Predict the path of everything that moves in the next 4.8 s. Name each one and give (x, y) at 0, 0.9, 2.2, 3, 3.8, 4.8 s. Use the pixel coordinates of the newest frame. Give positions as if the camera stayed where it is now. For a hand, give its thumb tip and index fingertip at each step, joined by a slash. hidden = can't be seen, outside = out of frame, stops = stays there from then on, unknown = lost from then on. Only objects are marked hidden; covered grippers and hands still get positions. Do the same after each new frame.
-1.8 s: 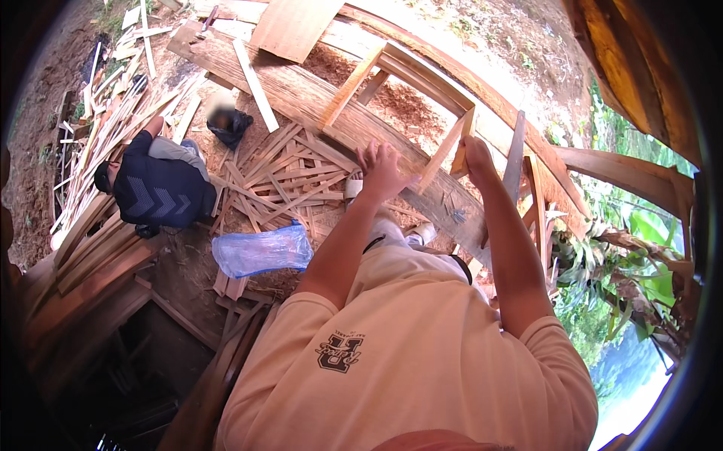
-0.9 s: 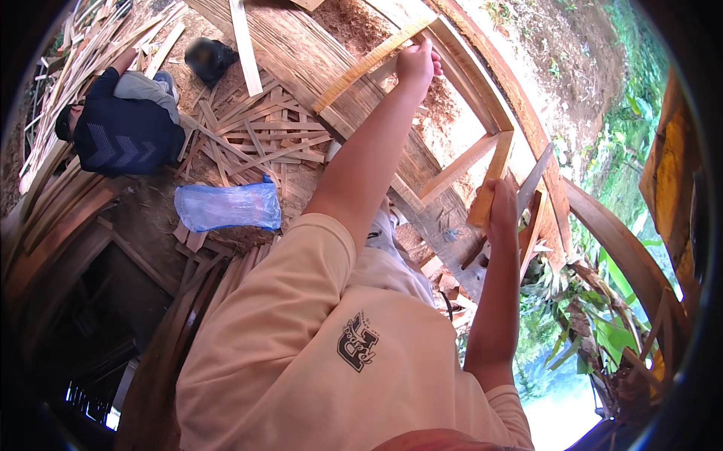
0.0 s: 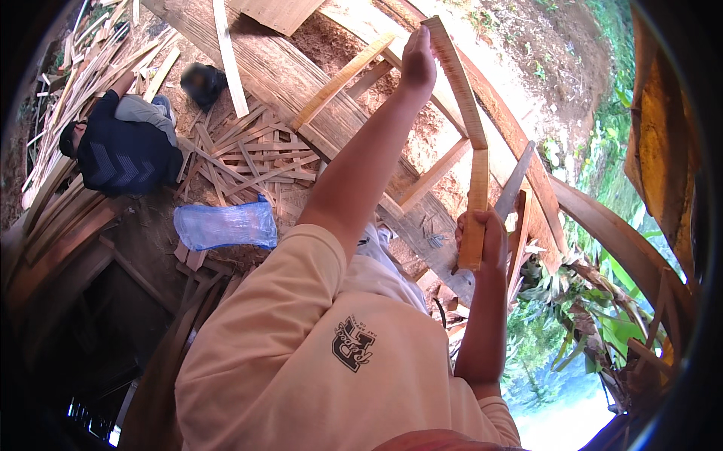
angled wooden chair leg piece: (479, 147) (467, 221) (352, 231) (372, 230) (371, 224) (378, 221)
handsaw with wooden handle: (508, 198) (508, 198) (490, 226) (528, 294) (503, 302) (497, 256)
left hand: (421, 27)/(436, 32) (523, 67)/(526, 85) (465, 214)/(449, 218) (465, 216)/(453, 216) (464, 221)/(448, 221) (464, 224)/(447, 225)
right hand: (477, 213)/(470, 211) (438, 272)/(423, 268) (455, 267)/(459, 264) (497, 331)/(495, 330) (465, 331)/(459, 335) (478, 289)/(464, 287)

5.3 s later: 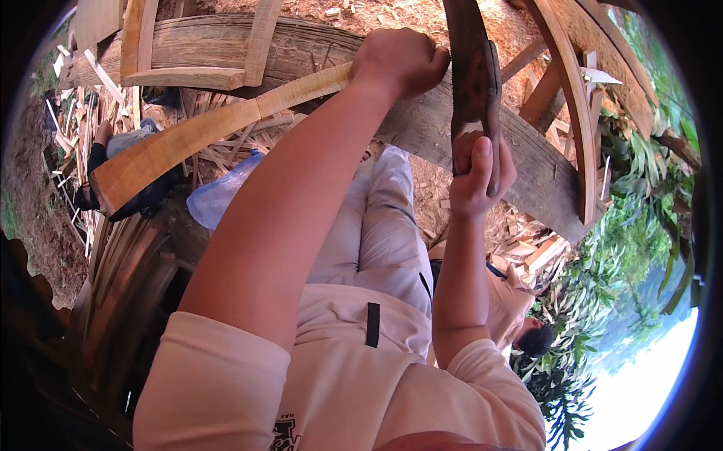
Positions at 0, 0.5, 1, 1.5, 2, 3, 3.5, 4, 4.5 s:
handsaw with wooden handle: (471, 68) (471, 107) (467, 127) (460, 153) (481, 151) (462, 133) (454, 136) (454, 132) (451, 148)
left hand: (440, 49)/(420, 62) (445, 64)/(425, 69) (442, 66)/(423, 62) (442, 59)/(426, 53) (438, 68)/(430, 30) (442, 69)/(419, 47) (438, 71)/(417, 46) stops
right hand: (483, 137)/(462, 142) (475, 195)/(456, 194) (462, 220)/(445, 213) (447, 251)/(434, 250) (472, 245)/(455, 239) (455, 219)/(441, 227) (441, 222)/(433, 228) (441, 221)/(430, 229) (441, 237)/(431, 236)

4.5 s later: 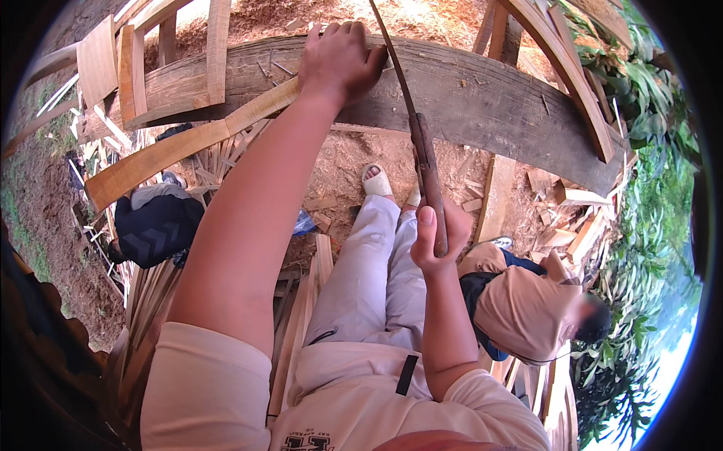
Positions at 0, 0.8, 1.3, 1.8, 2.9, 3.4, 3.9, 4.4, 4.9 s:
angled wooden chair leg piece: (226, 126) (228, 126) (228, 126) (227, 125) (228, 126) (228, 125) (232, 124) (232, 126) (250, 115)
handsaw with wooden handle: (410, 109) (421, 109) (426, 126) (422, 120) (424, 114) (417, 94) (413, 80) (467, 159) (517, 111)
left hand: (383, 42)/(356, 37) (379, 42)/(365, 37) (376, 38)/(365, 39) (376, 39)/(362, 39) (381, 40)/(366, 38) (380, 40)/(366, 39) (382, 43)/(370, 43) (379, 43)/(367, 36) (391, 85)/(382, 55)
right hand: (426, 208)/(423, 216) (442, 212)/(432, 221) (444, 240)/(434, 246) (437, 229)/(430, 235) (444, 228)/(434, 233) (438, 203)/(429, 212) (434, 186)/(429, 199) (486, 335)/(480, 329) (543, 305)/(520, 319)

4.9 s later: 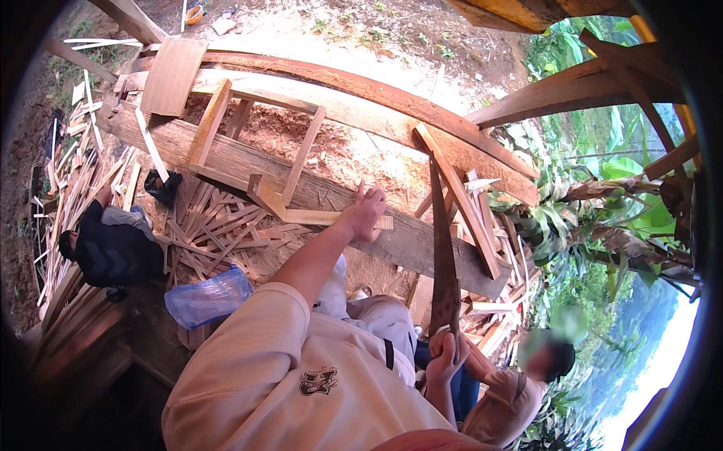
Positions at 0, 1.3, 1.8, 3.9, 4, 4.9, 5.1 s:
angled wooden chair leg piece: (285, 214) (332, 138) (329, 138) (330, 134) (331, 135) (325, 134) (320, 132)
handsaw with wooden handle: (444, 259) (478, 157) (438, 83) (450, 130) (453, 135) (441, 107) (442, 110)
left hand: (378, 228)/(380, 210) (418, 111)/(411, 101) (417, 108)/(406, 96) (402, 100)/(398, 96) (402, 100)/(397, 95) (409, 96)/(399, 91) (410, 109)/(406, 95)
right hand: (452, 335)/(441, 348) (502, 218)/(497, 238) (464, 115)/(460, 128) (490, 170)/(488, 190) (495, 175)/(494, 196) (464, 145)/(461, 162) (464, 149)/(460, 164)

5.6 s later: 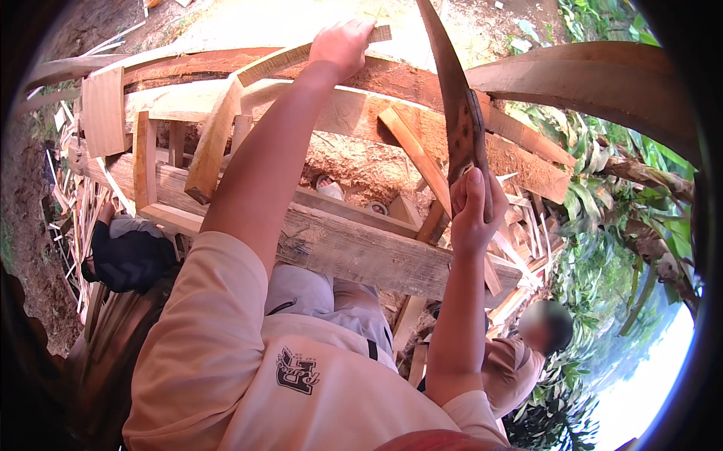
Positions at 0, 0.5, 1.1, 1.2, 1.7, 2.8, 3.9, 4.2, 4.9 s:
angled wooden chair leg piece: (237, 79) (250, 57) (260, 131) stops
handsaw with wooden handle: (454, 90) (431, 101) (420, 69) (418, 67) (410, 60) (413, 74) (419, 82) (437, 127) (438, 139)
left hand: (361, 43)/(373, 24) (386, 61)/(386, 48) (388, 73)/(376, 66) (391, 78)/(381, 69) (387, 80)/(376, 56) (380, 80)/(374, 58) stops
right hand: (473, 171)/(459, 192) (445, 180)/(433, 195) (436, 133)/(425, 150) (436, 133)/(426, 150) (437, 111)/(430, 124) (443, 136)/(438, 152) (456, 149)/(449, 167) (478, 224)/(472, 238) (473, 227)/(469, 241)

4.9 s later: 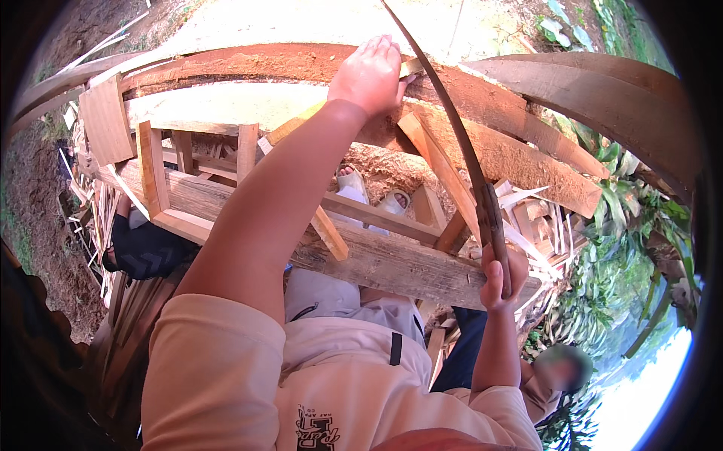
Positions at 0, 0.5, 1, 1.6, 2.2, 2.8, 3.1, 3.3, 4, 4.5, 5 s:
handsaw with wooden handle: (468, 152) (433, 69) (464, 145) (435, 70) (432, 59) (472, 163) (470, 142) (430, 62) (431, 72) (481, 174) (428, 52)
left hand: (403, 77)/(392, 45) (399, 76)/(391, 48) (402, 80)/(392, 49) (409, 83)/(398, 50) (406, 80)/(389, 64) (401, 83)/(386, 71) (407, 84)/(391, 74) (409, 88)/(395, 77) (398, 82)/(385, 69) (402, 81)/(386, 70) (408, 90)/(393, 79)
right hand: (495, 261)/(489, 268) (464, 141)/(456, 152) (495, 245)/(487, 254) (488, 157)/(480, 181) (463, 120)/(459, 145) (498, 274)/(494, 283) (513, 267)/(504, 278) (473, 146)/(465, 163) (456, 150)/(454, 163) (511, 306)/(509, 314) (471, 126)/(466, 145)

